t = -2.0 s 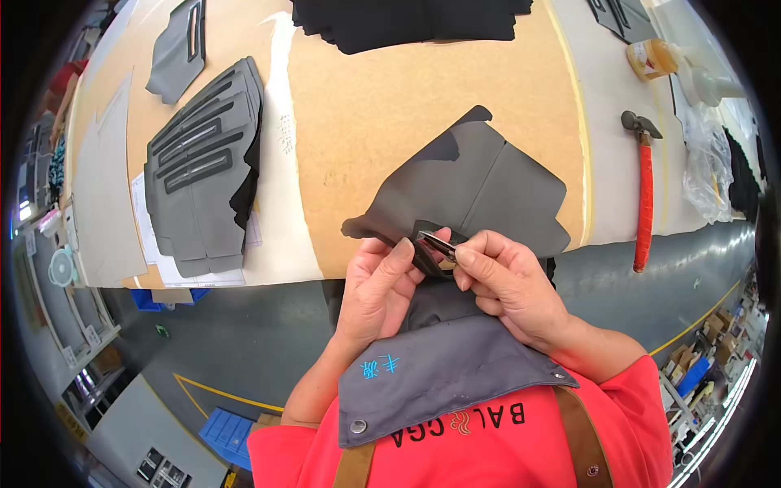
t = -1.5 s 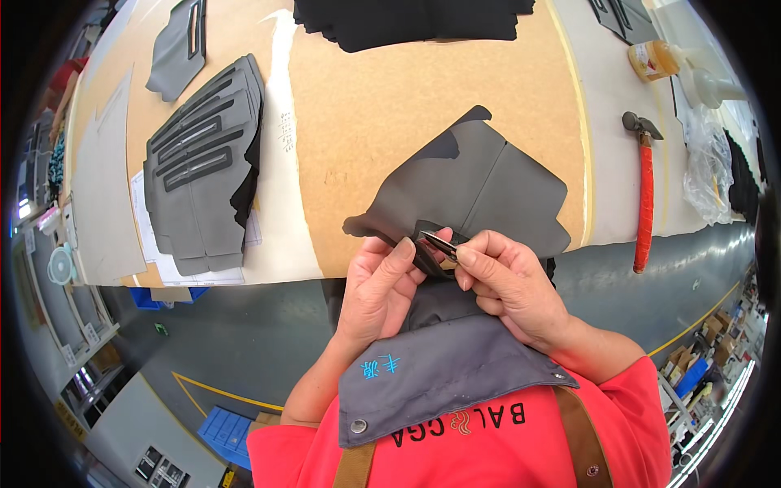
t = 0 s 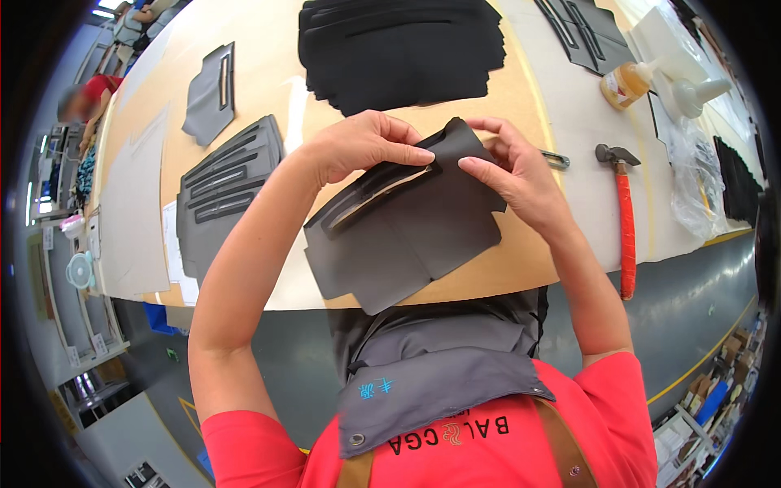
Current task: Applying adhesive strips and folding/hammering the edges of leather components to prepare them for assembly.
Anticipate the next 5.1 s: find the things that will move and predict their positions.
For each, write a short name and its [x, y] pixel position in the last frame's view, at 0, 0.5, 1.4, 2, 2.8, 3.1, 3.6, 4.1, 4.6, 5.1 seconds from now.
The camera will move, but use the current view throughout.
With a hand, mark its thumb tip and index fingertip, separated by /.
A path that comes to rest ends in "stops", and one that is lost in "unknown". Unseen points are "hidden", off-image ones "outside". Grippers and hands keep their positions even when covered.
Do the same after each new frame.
grey leather panel with slot: [406, 229] [400, 237] [403, 248] [402, 245] [410, 250] [408, 243] [413, 245] [411, 245] [405, 257] [408, 263]
left hand: [429, 160]/[423, 163] [438, 168]/[437, 173] [448, 176]/[441, 180] [404, 179]/[403, 163] [417, 199]/[418, 179] [431, 239]/[435, 219] [429, 240]/[437, 219] [427, 240]/[436, 218] [382, 268]/[388, 254] [338, 256]/[322, 233]
right hand: [463, 166]/[468, 133] [447, 189]/[455, 176] [454, 185]/[460, 180] [443, 183]/[450, 172] [445, 176]/[452, 172] [447, 171]/[456, 167] [449, 167]/[460, 165] [449, 168]/[459, 160] [443, 195]/[446, 185] [367, 231]/[359, 206]

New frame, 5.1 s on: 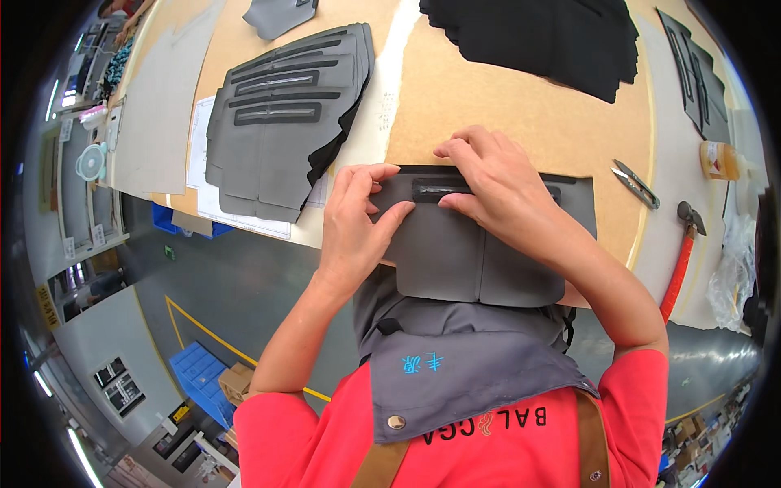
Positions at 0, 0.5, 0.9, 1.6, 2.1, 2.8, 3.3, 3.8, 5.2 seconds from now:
left hand: [402, 203]/[394, 173] [415, 203]/[411, 188] [424, 205]/[415, 191] [421, 197]/[415, 191] [412, 184]/[406, 182] [404, 185]/[397, 184] [410, 183]/[397, 176] [411, 179]/[398, 174] [437, 211]/[438, 166]
right hand: [449, 189]/[451, 159] [440, 194]/[448, 197] [442, 195]/[451, 199] [443, 194]/[451, 199] [455, 215]/[443, 185] [452, 226]/[441, 203] [454, 228]/[439, 199] [457, 225]/[440, 198] [497, 166]/[500, 163]

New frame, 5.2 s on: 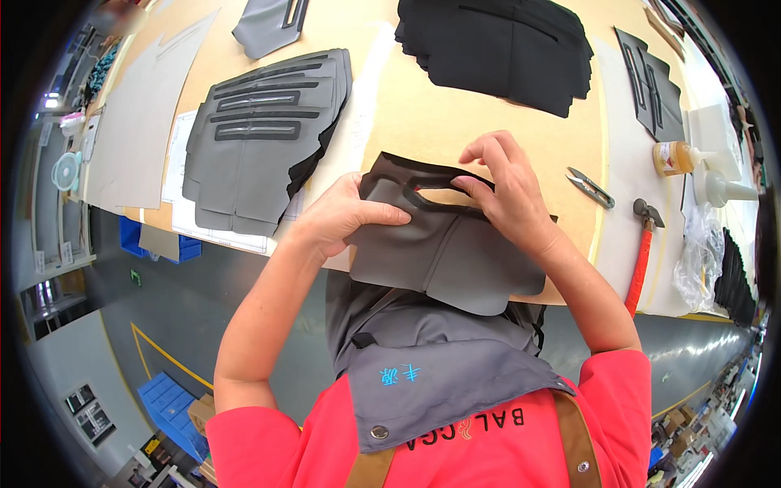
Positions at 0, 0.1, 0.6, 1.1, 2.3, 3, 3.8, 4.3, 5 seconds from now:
left hand: [406, 222]/[405, 183] [406, 218]/[402, 180] [387, 186]/[379, 164] [410, 187]/[402, 186] [406, 190]/[388, 183] [401, 189]/[383, 180] [399, 212]/[423, 190] [402, 220]/[429, 194] [413, 235]/[436, 205]
right hand: [460, 180]/[463, 177] [464, 181]/[463, 179] [442, 199]/[450, 195] [436, 197]/[433, 186] [436, 218]/[424, 192] [436, 219]/[423, 192] [452, 213]/[443, 200] [462, 216]/[458, 203] [467, 226]/[457, 210]

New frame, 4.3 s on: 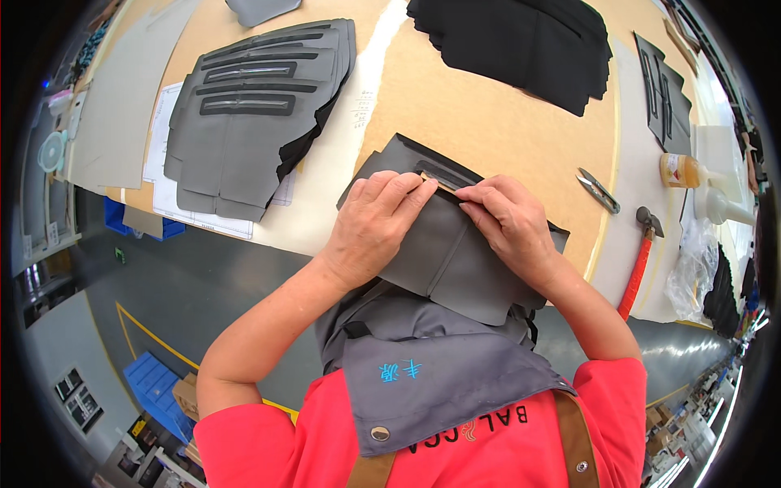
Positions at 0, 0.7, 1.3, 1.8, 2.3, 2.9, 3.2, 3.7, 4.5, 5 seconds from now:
grey leather panel with slot: [456, 235] [456, 239] [454, 241] [451, 244] [453, 246] [453, 248] [452, 249] [449, 251] [439, 245] [437, 246]
left hand: [402, 208]/[434, 182] [413, 225]/[440, 194] [418, 230]/[449, 203] [426, 241]/[454, 209] [430, 244]/[461, 216] [432, 247]/[462, 219] stops
right hand: [466, 208]/[464, 194] [471, 219]/[462, 201] [484, 231]/[469, 211] [483, 224]/[482, 214] [489, 243]/[479, 220] [489, 247]/[480, 224] [488, 237]/[485, 223] [495, 248]/[482, 225] [486, 246]/[475, 223] [490, 244]/[480, 232]

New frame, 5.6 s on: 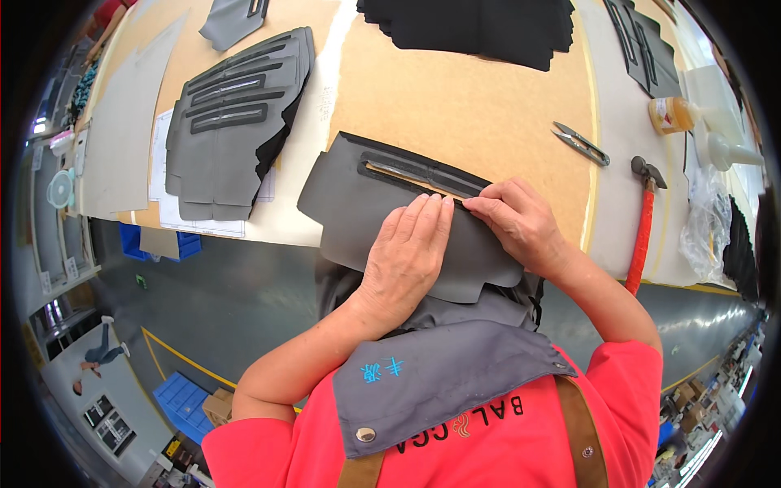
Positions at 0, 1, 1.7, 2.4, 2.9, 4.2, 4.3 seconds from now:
grey leather panel with slot: [412, 222] [409, 220] [411, 219] [410, 220] [410, 219] [413, 173] [420, 169]
left hand: [429, 237]/[450, 201] [439, 246]/[464, 208] [439, 249]/[469, 214] [434, 249]/[464, 213] [432, 251]/[463, 215] [386, 207]/[422, 195] [375, 194]/[407, 180]
right hand: [482, 216]/[472, 200] [491, 222]/[489, 212] [495, 228]/[493, 217] [506, 248]/[489, 225] [503, 253]/[491, 227] [486, 185]/[482, 167] [476, 179]/[473, 159]

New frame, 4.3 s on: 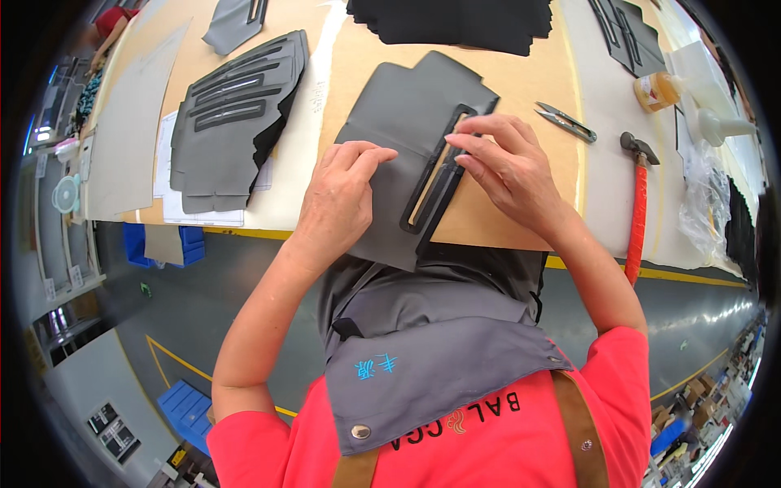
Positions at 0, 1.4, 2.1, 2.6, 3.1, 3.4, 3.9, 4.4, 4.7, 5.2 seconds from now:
grey leather panel with slot: [406, 152] [431, 146] stops
left hand: [364, 180]/[395, 165] [350, 166]/[344, 155] [349, 165]/[341, 163] [351, 163]/[339, 159] [348, 170]/[333, 161] [345, 161]/[334, 159] [345, 191]/[362, 164] [352, 201]/[371, 170] [359, 207]/[372, 173] [363, 215]/[383, 175]
right hand: [461, 158]/[456, 139] [379, 176]/[380, 166] [376, 175]/[382, 172] [384, 184]/[370, 168] [381, 187]/[368, 169] [381, 184]/[370, 169] [402, 186]/[389, 170] [415, 191]/[391, 172] [415, 187]/[397, 172] [431, 193]/[411, 177]

